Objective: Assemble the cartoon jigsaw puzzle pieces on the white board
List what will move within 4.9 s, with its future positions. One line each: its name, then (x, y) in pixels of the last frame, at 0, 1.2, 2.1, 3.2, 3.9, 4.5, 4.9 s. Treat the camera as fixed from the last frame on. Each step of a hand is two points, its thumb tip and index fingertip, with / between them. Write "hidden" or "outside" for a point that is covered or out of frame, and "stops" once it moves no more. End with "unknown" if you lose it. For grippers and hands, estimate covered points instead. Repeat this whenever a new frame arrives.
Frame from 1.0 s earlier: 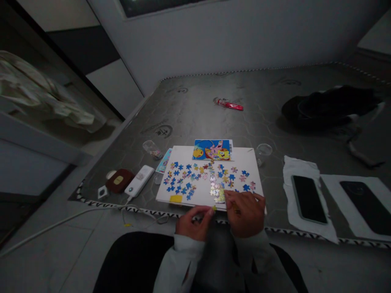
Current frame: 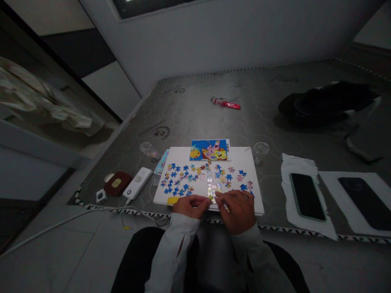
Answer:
left hand: (208, 200)/(206, 201) (202, 181)/(203, 180) (208, 179)/(207, 175) (211, 201)/(208, 178) (209, 199)/(207, 178) (201, 182)/(196, 173) (195, 177)/(196, 171)
right hand: (220, 198)/(215, 196) (219, 198)/(216, 201) (183, 222)/(191, 233) (247, 187)/(255, 190) (252, 187)/(265, 194) (251, 186)/(264, 195) (243, 187)/(254, 196)

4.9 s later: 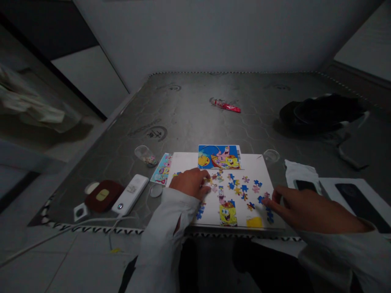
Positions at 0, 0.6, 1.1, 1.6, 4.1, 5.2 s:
left hand: (208, 189)/(208, 181) (212, 197)/(212, 190) (211, 200)/(210, 193) (189, 194)/(192, 185) (172, 179)/(169, 176) (169, 203)/(167, 197)
right hand: (264, 201)/(275, 210) (255, 200)/(265, 208) (253, 200)/(263, 207) (255, 201)/(264, 209) (257, 201)/(264, 208) unknown

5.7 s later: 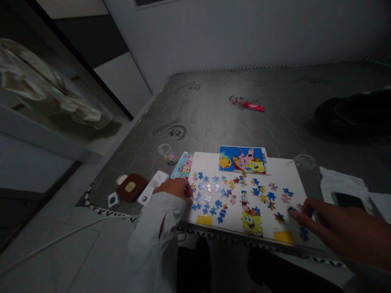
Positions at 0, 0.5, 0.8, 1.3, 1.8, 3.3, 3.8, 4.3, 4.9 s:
blue jigsaw piece: (256, 192) (256, 192) (256, 192) (256, 192) (256, 192) (256, 192) (256, 192) (256, 192) (246, 183)
right hand: (295, 212)/(300, 219) (299, 212)/(302, 220) (298, 212)/(301, 218) (290, 210)/(301, 220) (291, 210)/(302, 221) (308, 213)/(315, 222) (311, 214)/(318, 225) (305, 214)/(312, 224) (299, 214)/(308, 222)

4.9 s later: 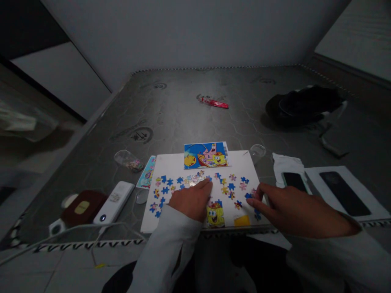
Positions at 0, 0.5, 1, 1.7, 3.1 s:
left hand: (200, 201)/(211, 184) (221, 218)/(231, 196) (227, 221)/(238, 199) (235, 229)/(242, 212) (172, 189)/(167, 200)
right hand: (249, 199)/(258, 204) (254, 198)/(261, 204) (261, 196)/(270, 204) (266, 195)/(275, 203) (255, 198)/(261, 204)

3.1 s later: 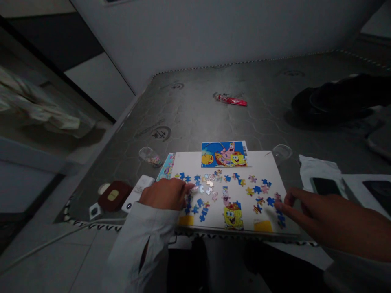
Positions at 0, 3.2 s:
left hand: (190, 185)/(186, 195) (170, 163)/(175, 156)
right hand: (280, 203)/(285, 210) (269, 204)/(275, 207)

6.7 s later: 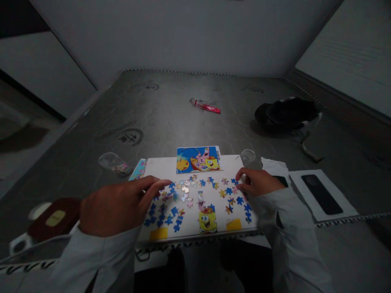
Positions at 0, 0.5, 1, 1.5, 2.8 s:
left hand: (156, 184)/(158, 184) (162, 185)/(159, 185) (164, 186)/(163, 187) (177, 194)/(172, 197) (170, 198)/(156, 213)

